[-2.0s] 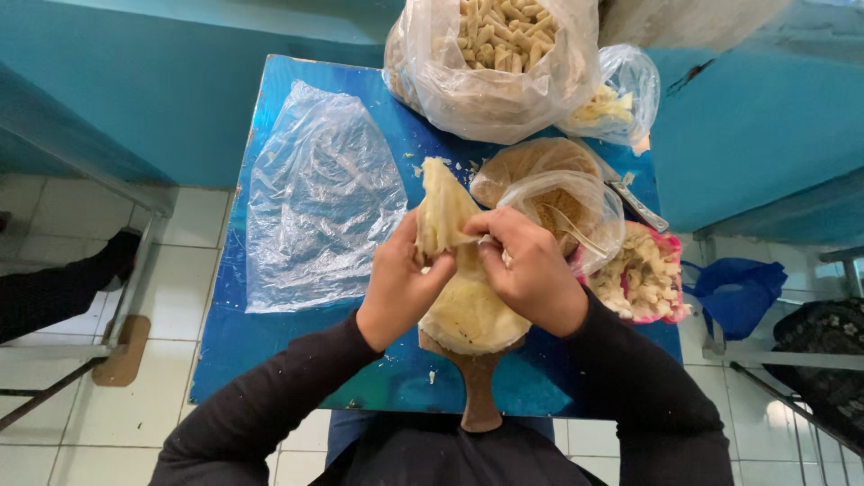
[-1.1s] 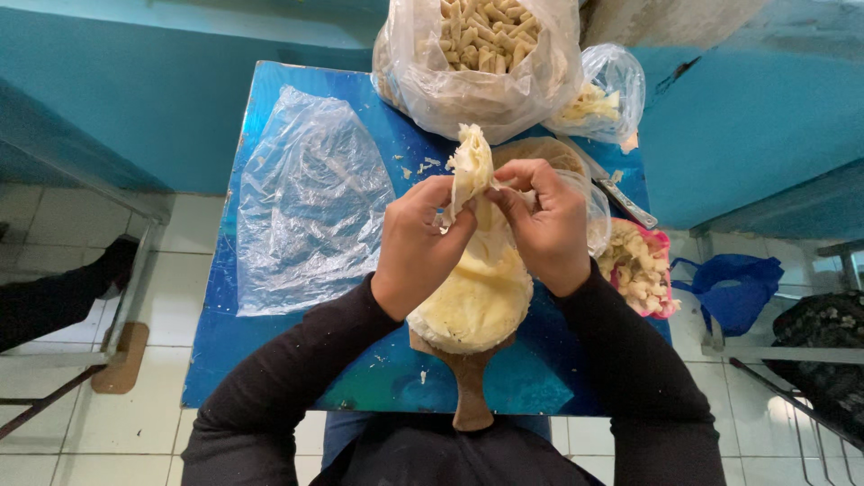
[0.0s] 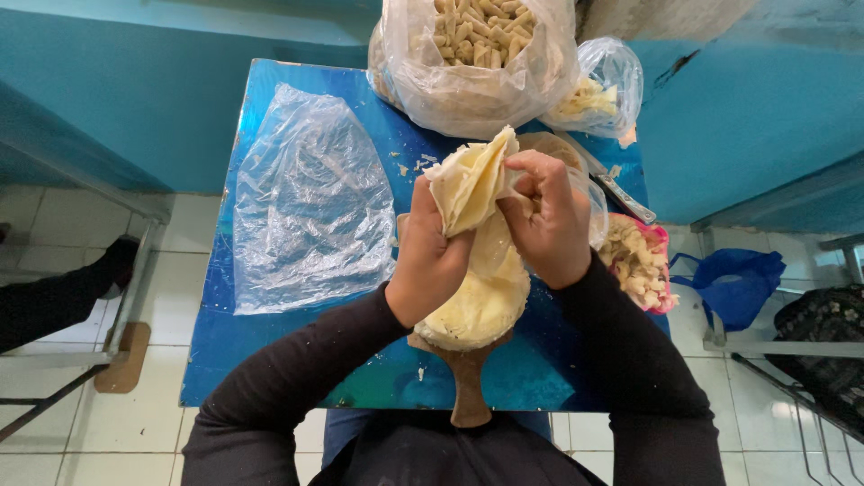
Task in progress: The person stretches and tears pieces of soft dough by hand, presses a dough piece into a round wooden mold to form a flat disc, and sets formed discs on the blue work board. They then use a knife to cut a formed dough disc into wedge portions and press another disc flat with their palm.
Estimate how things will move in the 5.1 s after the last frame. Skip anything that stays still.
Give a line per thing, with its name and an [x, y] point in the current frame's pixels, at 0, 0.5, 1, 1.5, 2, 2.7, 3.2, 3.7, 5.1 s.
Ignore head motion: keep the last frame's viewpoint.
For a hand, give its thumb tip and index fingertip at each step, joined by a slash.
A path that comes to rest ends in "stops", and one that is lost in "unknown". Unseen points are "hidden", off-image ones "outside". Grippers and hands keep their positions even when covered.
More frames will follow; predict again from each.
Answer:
bunch of thin round dough wrappers: [471, 186] [403, 145] [376, 135] [453, 190] [439, 188] [428, 189] [416, 178] [383, 172] [273, 119]
thin round dough wrapper: hidden hidden hidden hidden hidden hidden hidden [485, 197] [407, 283]
left hand: [470, 222]/[465, 171] [403, 187]/[374, 135] [370, 160]/[343, 120] [444, 229]/[430, 177] [473, 225]/[413, 164] [391, 158]/[402, 150] [354, 145]/[378, 124] [329, 132]/[364, 112] [187, 97]/[227, 61]
right hand: [503, 192]/[519, 163] [489, 192]/[489, 196] [452, 252]/[457, 242] [468, 195]/[495, 172] [467, 202]/[478, 192] [492, 178]/[478, 182] [499, 174]/[475, 158] [535, 186]/[509, 172] [385, 335]/[391, 318]

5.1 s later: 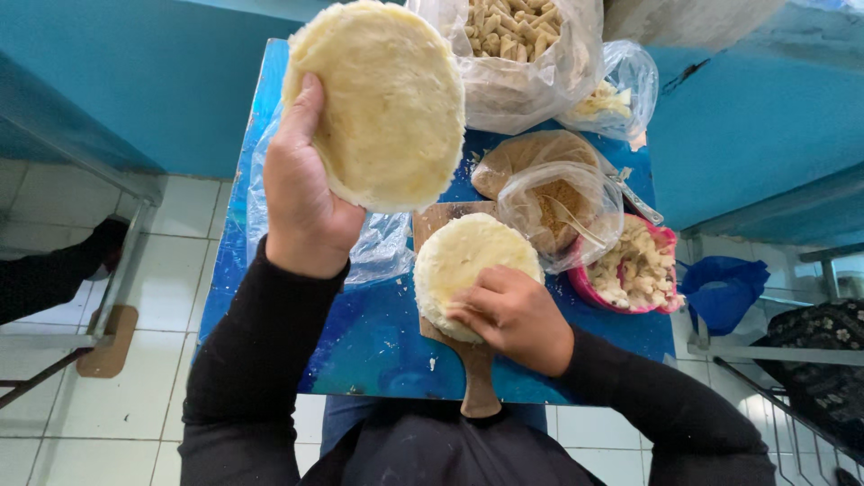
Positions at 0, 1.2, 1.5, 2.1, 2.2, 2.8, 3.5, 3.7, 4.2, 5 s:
bunch of thin round dough wrappers: [377, 105] [420, 204] [408, 209] [361, 230] [343, 193] [371, 196] [378, 210] [377, 216] [379, 224] [381, 226]
thin round dough wrapper: [477, 270] [406, 333] [406, 333] [406, 333] [406, 333] hidden hidden hidden hidden hidden
thin round dough wrapper: hidden [401, 202] [361, 221] [479, 195] [506, 156] [393, 311] [326, 332] stops
left hand: [305, 79]/[338, 46] [416, 252]/[399, 158] [395, 232]/[399, 163] [299, 205]/[342, 154] [278, 182]/[320, 149] [329, 194]/[354, 173] [340, 208]/[382, 187] [354, 240]/[371, 190] [376, 274]/[360, 201] [377, 281]/[365, 208]
right hand: [454, 320]/[460, 304] [460, 185]/[467, 180] [424, 226]/[426, 209] [575, 126]/[560, 122] [606, 115]/[597, 114] [412, 320]/[404, 310] [378, 276]/[377, 260] [391, 271]/[385, 261] [382, 276]/[388, 265] [383, 276]/[385, 258]

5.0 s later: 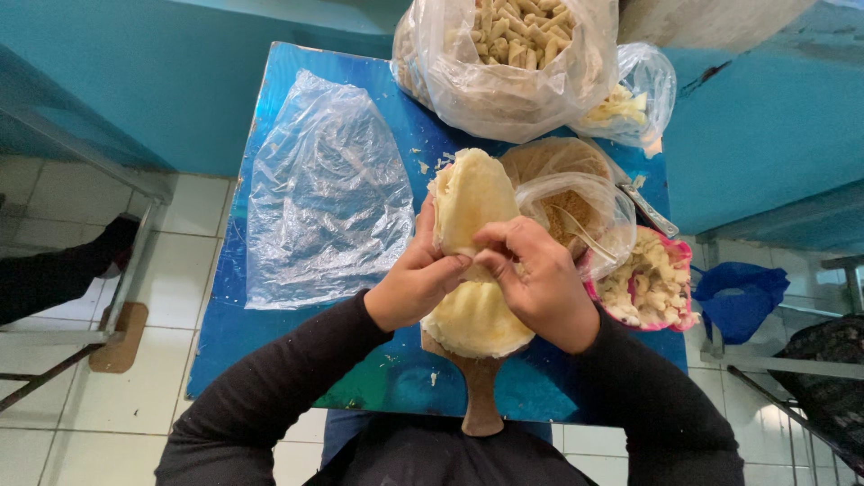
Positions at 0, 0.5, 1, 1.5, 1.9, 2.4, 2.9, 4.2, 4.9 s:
bunch of thin round dough wrappers: [473, 203] [476, 208] [471, 202] [477, 214] [463, 212] [465, 228] [456, 227] [391, 159] [421, 182]
thin round dough wrapper: hidden hidden hidden hidden hidden hidden [506, 213] [476, 279] [476, 295]
left hand: [463, 263]/[445, 184] [464, 262]/[449, 177] [468, 239]/[463, 186] [467, 257]/[472, 227] [466, 239]/[458, 220] [473, 235]/[456, 205] [456, 204]/[447, 199] [343, 146]/[371, 130] [377, 165]/[408, 154]
right hand: [481, 256]/[484, 237] [488, 261]/[493, 252] [493, 233]/[491, 223] [481, 252]/[496, 232] [480, 250]/[497, 221] [505, 233]/[504, 220] [512, 211]/[502, 205] [482, 307]/[466, 286] [479, 329]/[476, 295]

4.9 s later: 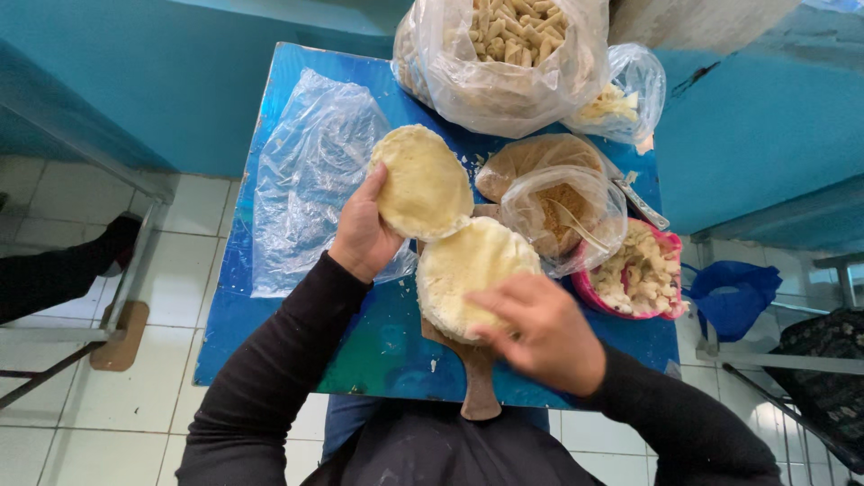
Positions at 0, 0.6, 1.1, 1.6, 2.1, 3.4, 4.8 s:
bunch of thin round dough wrappers: [421, 182] [433, 184] [443, 186] [447, 182] [478, 167] [463, 215] [482, 227]
left hand: [379, 166]/[409, 155] [391, 172]/[432, 160] [415, 213]/[434, 162] [423, 199]/[439, 176] [424, 191]/[389, 148] [408, 200]/[466, 193] [449, 243]/[467, 235]
right hand: [478, 322]/[475, 290] [471, 247]/[474, 227] [473, 235]/[456, 221] [478, 204]/[464, 166] [521, 170]/[507, 145] [483, 281]/[483, 255] [499, 198]/[510, 186]

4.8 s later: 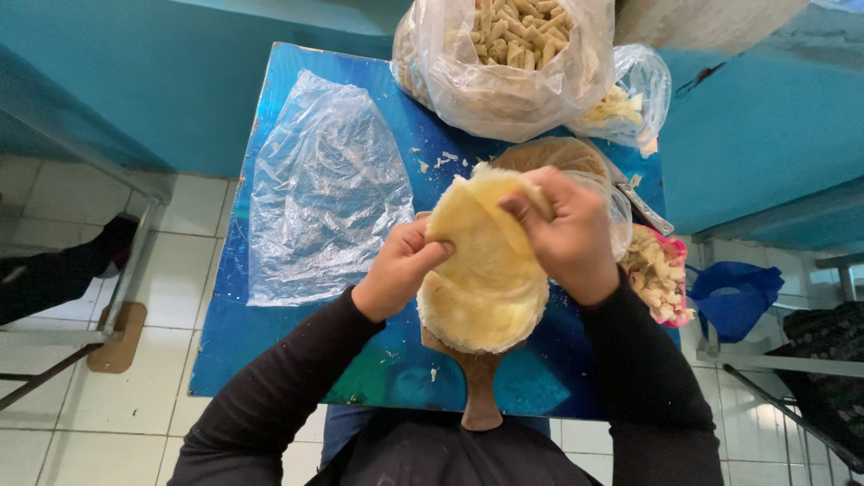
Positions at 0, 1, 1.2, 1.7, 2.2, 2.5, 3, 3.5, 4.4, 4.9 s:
bunch of thin round dough wrappers: [483, 229] [281, 118] [361, 147] [479, 201] [469, 215] [464, 214] [459, 226] [482, 254] [322, 291] [345, 289]
thin round dough wrapper: hidden [388, 203] [369, 219] stops
thin round dough wrapper: hidden hidden hidden hidden hidden hidden hidden hidden [559, 259] [478, 287]
left hand: [451, 246]/[469, 238] [270, 139]/[276, 105] [332, 155]/[362, 130] [434, 219]/[458, 187] [440, 236]/[468, 237] [468, 257]/[473, 225] [469, 254]/[473, 231] [475, 252]/[477, 232] [279, 266]/[311, 240] [300, 282]/[321, 259]
right hand: [501, 201]/[512, 189] [430, 164]/[423, 155] [444, 200]/[449, 170] [471, 236]/[474, 218] [477, 240]/[481, 227] [488, 227]/[487, 221] [485, 238]/[484, 224] [511, 240]/[503, 228] [585, 224]/[551, 219] [495, 324]/[458, 289]

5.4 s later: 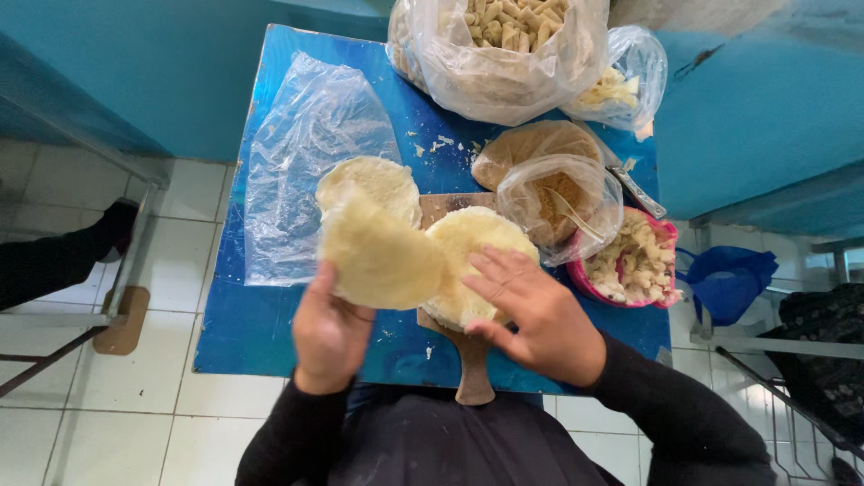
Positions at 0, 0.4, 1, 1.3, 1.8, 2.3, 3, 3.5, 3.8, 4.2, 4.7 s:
bunch of thin round dough wrappers: [381, 254] [452, 243] [446, 244] [451, 254] [444, 263] [317, 273] [357, 245] [461, 249] [457, 254] [458, 254] [454, 260]
thin round dough wrapper: hidden hidden hidden hidden [504, 248] [568, 174] [473, 263] [505, 238] stops
left hand: [323, 265]/[359, 235] [427, 292]/[464, 268] [436, 284]/[458, 276] [444, 272]/[460, 268] [389, 270]/[421, 251] [262, 272]/[294, 243] [304, 269]/[332, 230] [434, 287]/[459, 288] [438, 293]/[458, 300] [457, 301]/[468, 284] [453, 296]/[455, 263]
right hand: [476, 326]/[470, 277] [453, 301]/[468, 275] [478, 269]/[475, 266] [482, 244]/[476, 235] [541, 206]/[504, 200] [590, 187]/[583, 178] [460, 316]/[454, 294] [460, 294]/[466, 277] [470, 284]/[474, 273] [469, 297]/[474, 285] [471, 319]/[486, 246]

